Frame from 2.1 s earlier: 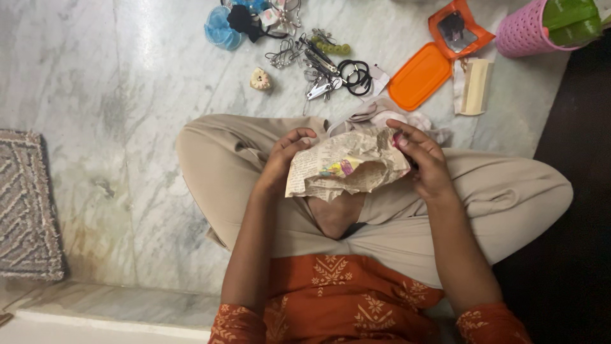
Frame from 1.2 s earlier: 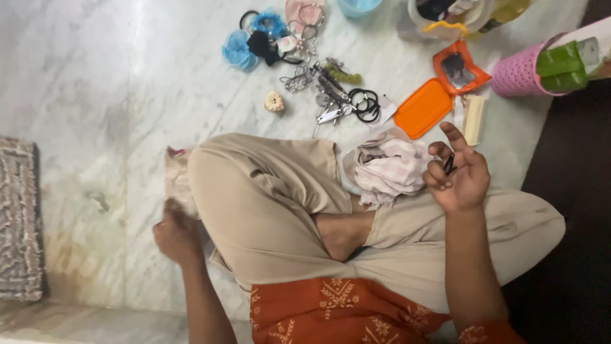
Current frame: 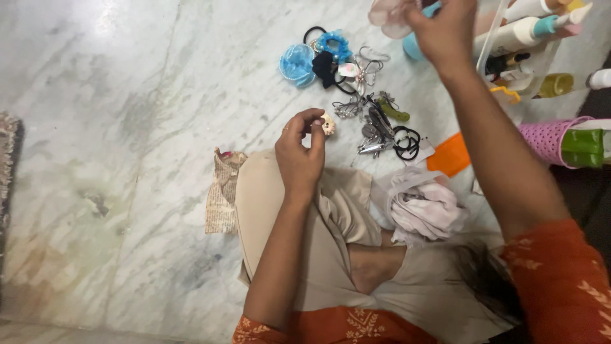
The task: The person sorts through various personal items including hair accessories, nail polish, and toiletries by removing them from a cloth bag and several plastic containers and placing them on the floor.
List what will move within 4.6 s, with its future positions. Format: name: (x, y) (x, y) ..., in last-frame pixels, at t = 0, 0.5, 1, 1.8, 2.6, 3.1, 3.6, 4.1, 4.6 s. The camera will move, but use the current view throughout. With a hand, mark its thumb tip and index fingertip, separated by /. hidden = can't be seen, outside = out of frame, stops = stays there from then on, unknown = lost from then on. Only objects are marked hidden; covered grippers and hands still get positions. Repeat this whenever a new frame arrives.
pink fabric flower hair tie: (393, 13) (329, 108) (298, 94) (295, 94) (298, 92) (300, 93) (319, 75) (328, 70) (257, 83)
white floral bow hair tie: (348, 70) (348, 70) (355, 63) (379, 53) (418, 39) (408, 41) (380, 57) (329, 98) (271, 87)
left hand: (318, 121)/(319, 113) (326, 121)/(322, 103) (297, 107)/(300, 98) (294, 107)/(300, 103) (297, 106)/(301, 96) (298, 106)/(301, 95) (315, 95)/(318, 86) (314, 98)/(330, 91) (274, 93)/(268, 87)
right hand: (411, 10)/(417, 5) (363, 91)/(356, 88) (359, 78)/(373, 78) (394, 53)/(396, 59) (437, 17)/(423, 35) (424, 18)/(405, 40) (385, 46)/(387, 53) (336, 100)/(349, 85) (366, 88)/(363, 76)

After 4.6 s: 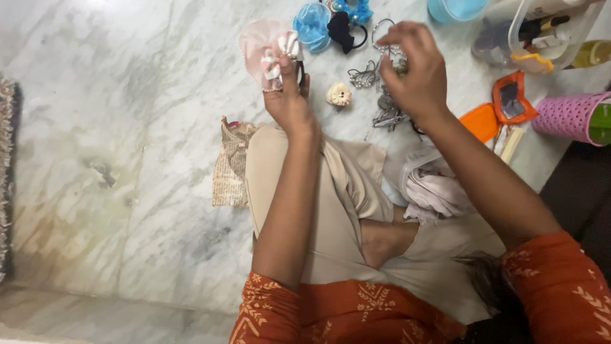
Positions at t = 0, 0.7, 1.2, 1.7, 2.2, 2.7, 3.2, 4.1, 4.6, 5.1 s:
pink fabric flower hair tie: (265, 51) (268, 52) (271, 50) (267, 49) (269, 49) (268, 53) (258, 54) (274, 42) (317, 24) (314, 27)
white floral bow hair tie: (282, 55) (284, 57) (287, 55) (283, 56) (284, 54) (284, 57) (275, 58) (291, 50) (316, 47) (321, 41)
blue beaded scrunchie: (352, 9) outside stops
grey beaded hair ties: (385, 36) (385, 36) (385, 36) (393, 30) (365, 5) stops
black fabric hair tie: (341, 31) (341, 31) (341, 31) (341, 31) (341, 31) (346, 30) (403, 16) hidden hidden (377, 32)
light blue flower hair tie: (312, 27) (312, 27) (312, 27) (312, 27) (312, 27) (312, 27) (312, 27) (360, 10) (339, 33) (333, 48)
left hand: (285, 63)/(278, 56) (287, 64)/(280, 56) (290, 60)/(286, 54) (287, 59)/(285, 57) (286, 59)/(285, 56) (286, 58)/(279, 50) (279, 61)/(271, 55) (290, 55)/(288, 49) (324, 55)/(328, 38) (341, 59)/(326, 48)
right hand: (385, 62)/(384, 48) (385, 6)/outside (418, 31)/(416, 18) (409, 40)/(409, 37) (416, 22)/(416, 10) (360, 36)/(367, 22) (404, 20)/(424, 4) (384, 18)/(380, 5) (367, 29)/(372, 21) (375, 26)/(377, 20)

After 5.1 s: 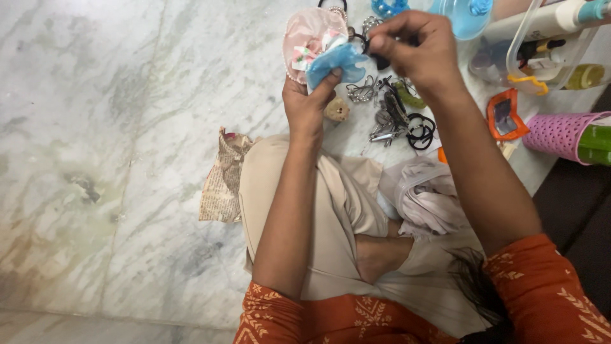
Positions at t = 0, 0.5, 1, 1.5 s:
white floral bow hair tie: (317, 51) (316, 50) (320, 51) (334, 55)
left hand: (337, 71)/(321, 58) (337, 71)/(322, 55) (329, 74)/(295, 51) (334, 80)/(301, 52)
right hand: (374, 40)/(376, 35) (404, 17)/(414, 14) (478, 7)/(496, 8) (398, 68)/(397, 42)

